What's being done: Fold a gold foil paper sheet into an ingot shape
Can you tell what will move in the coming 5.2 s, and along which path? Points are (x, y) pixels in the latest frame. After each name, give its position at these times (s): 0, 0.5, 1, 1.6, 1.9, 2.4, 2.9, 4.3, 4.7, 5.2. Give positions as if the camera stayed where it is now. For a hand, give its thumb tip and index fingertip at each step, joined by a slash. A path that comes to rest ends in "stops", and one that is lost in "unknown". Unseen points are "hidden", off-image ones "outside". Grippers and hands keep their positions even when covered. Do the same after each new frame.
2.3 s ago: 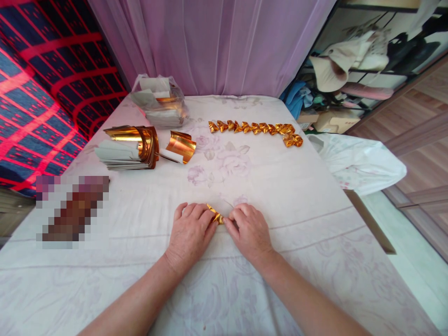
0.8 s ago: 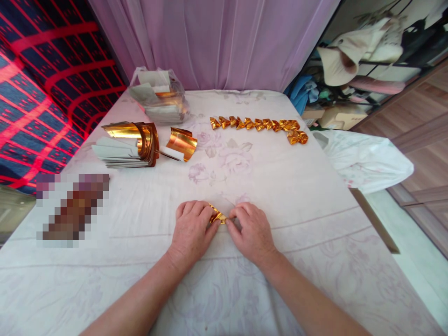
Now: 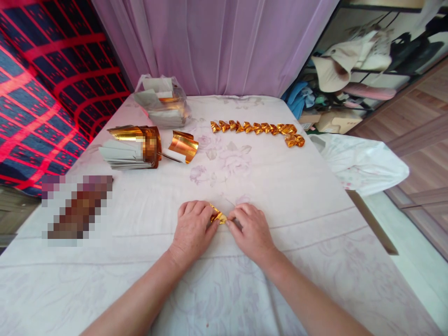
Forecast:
left hand: (215, 219)/(214, 217) (215, 220)/(217, 216) (214, 220)/(217, 216) (216, 222)/(216, 217) (213, 220)/(218, 217) (210, 218)/(216, 220) (215, 227)/(217, 223) (220, 231)/(218, 221) stops
right hand: (229, 219)/(229, 221) (234, 219)/(228, 221) (233, 222)/(229, 222) (236, 221)/(229, 222) (249, 220)/(235, 215) (237, 223)/(229, 226) (229, 232)/(226, 233) (229, 223)/(229, 227) stops

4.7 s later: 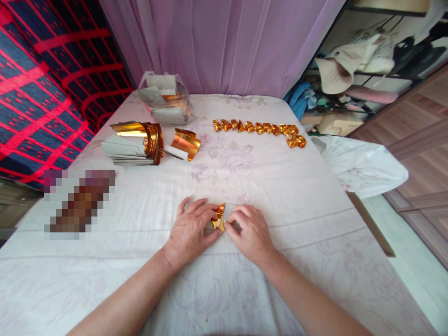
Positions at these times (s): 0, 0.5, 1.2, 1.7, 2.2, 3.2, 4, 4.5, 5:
left hand: (219, 228)/(219, 219) (221, 227)/(219, 220) (219, 228)/(219, 220) (220, 225)/(217, 221) (220, 225)/(220, 214) (215, 226)/(220, 218) (211, 225)/(221, 213) (206, 221)/(210, 208) (209, 226)/(213, 217)
right hand: (229, 220)/(230, 225) (228, 222)/(229, 224) (233, 221)/(230, 223) (235, 221)/(231, 225) (233, 223)/(230, 224) (236, 217)/(227, 209) (230, 220)/(221, 208) (227, 219)/(219, 214) (226, 226)/(219, 221)

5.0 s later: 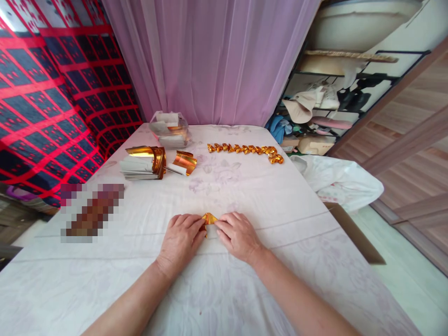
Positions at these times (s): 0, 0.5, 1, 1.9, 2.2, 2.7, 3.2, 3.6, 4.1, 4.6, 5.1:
left hand: (204, 230)/(207, 222) (204, 228)/(207, 224) (203, 229)/(208, 223) (200, 233)/(208, 225) (200, 235)/(208, 225) (203, 241)/(211, 228) (207, 239)/(212, 228) stops
right hand: (219, 230)/(213, 226) (219, 232)/(214, 226) (218, 232)/(212, 225) (215, 223)/(209, 223) (214, 223)/(208, 222) (218, 221)/(207, 219) (221, 219)/(209, 216) (220, 220)/(209, 215) (219, 221)/(206, 217) (222, 218)/(211, 217) (226, 217)/(213, 213)

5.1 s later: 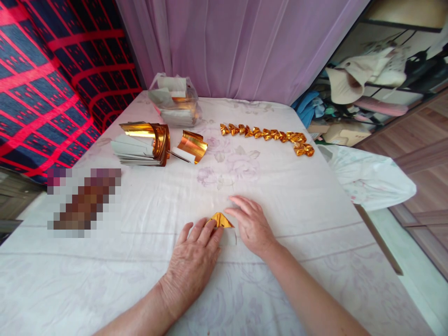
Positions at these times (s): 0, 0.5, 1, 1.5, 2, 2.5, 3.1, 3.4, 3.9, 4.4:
left hand: (219, 244)/(223, 230) (219, 243)/(223, 229) (214, 237)/(222, 226) (208, 232)/(220, 221) (212, 232)/(220, 221) (213, 233)/(218, 219) (205, 224)/(211, 223) (208, 227)/(213, 226) (212, 233)/(213, 226) (210, 231)/(213, 226)
right hand: (239, 217)/(224, 211) (242, 219)/(227, 214) (241, 222)/(229, 221) (239, 230)/(225, 223) (237, 234)/(224, 224) (231, 228)/(225, 229) (225, 228)/(223, 231) (225, 225)/(222, 228) stops

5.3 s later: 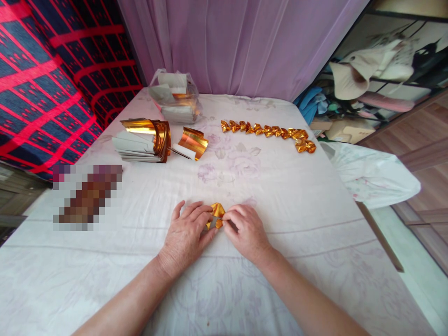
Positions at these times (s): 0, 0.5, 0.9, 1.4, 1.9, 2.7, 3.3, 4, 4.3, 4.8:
right hand: (226, 219)/(223, 223) (228, 219)/(224, 223) (227, 219)/(224, 222) (228, 219)/(224, 221) (229, 219)/(224, 221) (229, 219)/(223, 219) (228, 219)/(222, 219) (227, 216)/(223, 218) (232, 218)/(223, 218) (230, 228)/(220, 216)

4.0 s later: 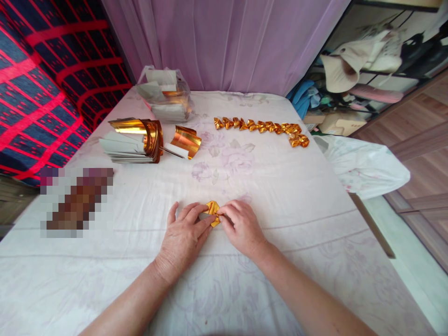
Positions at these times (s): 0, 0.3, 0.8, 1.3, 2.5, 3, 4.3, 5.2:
right hand: (223, 215)/(218, 217) (227, 216)/(219, 216) (226, 226)/(216, 215) (228, 231)/(221, 218) (222, 247)/(211, 235) (229, 231)/(224, 221) (219, 204)/(217, 203) (219, 206)/(217, 205)

